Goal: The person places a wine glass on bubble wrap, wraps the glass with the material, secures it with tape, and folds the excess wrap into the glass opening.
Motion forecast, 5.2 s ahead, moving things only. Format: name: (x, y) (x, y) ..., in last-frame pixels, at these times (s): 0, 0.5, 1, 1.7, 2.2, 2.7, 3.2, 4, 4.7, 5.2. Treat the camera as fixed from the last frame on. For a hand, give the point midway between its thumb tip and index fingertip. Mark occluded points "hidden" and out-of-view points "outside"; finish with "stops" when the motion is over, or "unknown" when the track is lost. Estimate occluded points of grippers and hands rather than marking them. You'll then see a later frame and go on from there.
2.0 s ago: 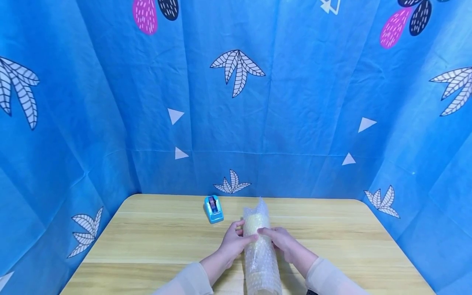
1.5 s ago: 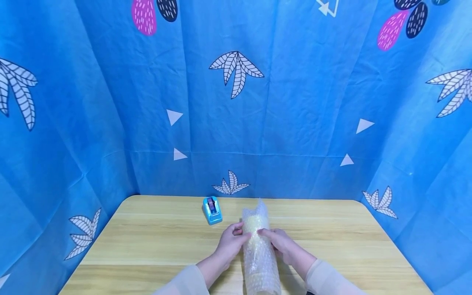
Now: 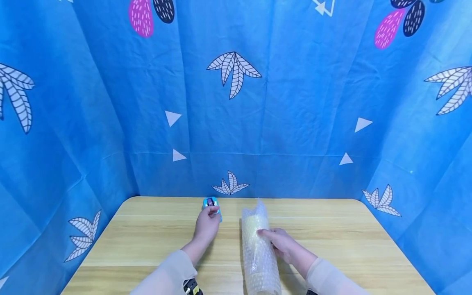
left hand: (215, 212) (206, 213) (207, 214) (206, 213) (208, 211) (212, 216) (214, 214) (212, 222) stops

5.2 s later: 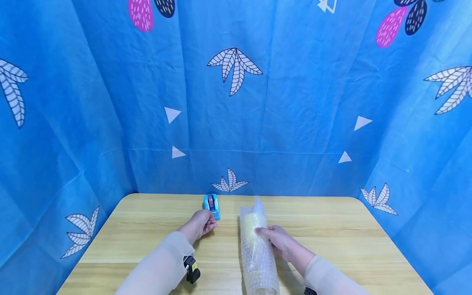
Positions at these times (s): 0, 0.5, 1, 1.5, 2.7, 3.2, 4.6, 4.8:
left hand: (210, 219) (212, 226) (217, 229) (224, 227) (247, 228) (253, 226) (245, 227) (243, 228)

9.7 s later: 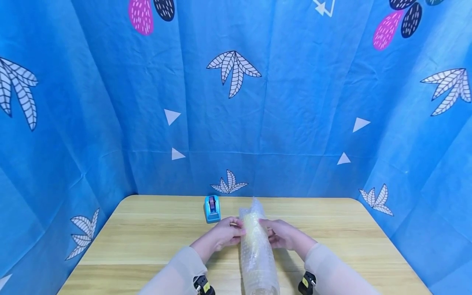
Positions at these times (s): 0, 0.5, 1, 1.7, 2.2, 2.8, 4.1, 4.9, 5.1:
bubble-wrapped wine glass: (257, 249) (257, 249) (257, 246) (258, 238) (258, 234) (257, 230) (255, 224) stops
left hand: (242, 230) (242, 228) (242, 225) (243, 216) (243, 210) (243, 209) (246, 200) (249, 199) (250, 199)
right hand: (256, 228) (258, 230) (257, 227) (261, 217) (261, 212) (262, 210) (261, 207) (264, 201) (265, 199)

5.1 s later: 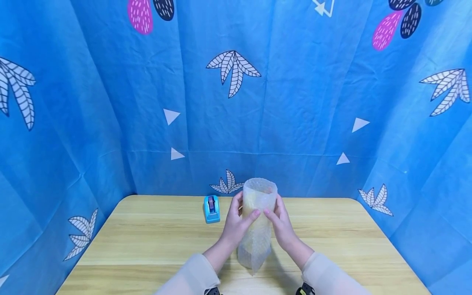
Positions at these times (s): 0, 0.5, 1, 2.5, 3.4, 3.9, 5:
right hand: (264, 199) (262, 198) (262, 197) (259, 198) (257, 205) (256, 207) (261, 204)

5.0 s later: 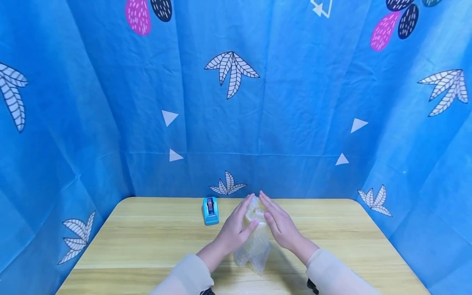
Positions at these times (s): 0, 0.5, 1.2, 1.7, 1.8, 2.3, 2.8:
left hand: (252, 208) (254, 215) (254, 218) (253, 218) (252, 218) stops
right hand: (260, 206) (260, 206) (258, 207) (263, 210) (264, 210) (260, 217) (261, 216)

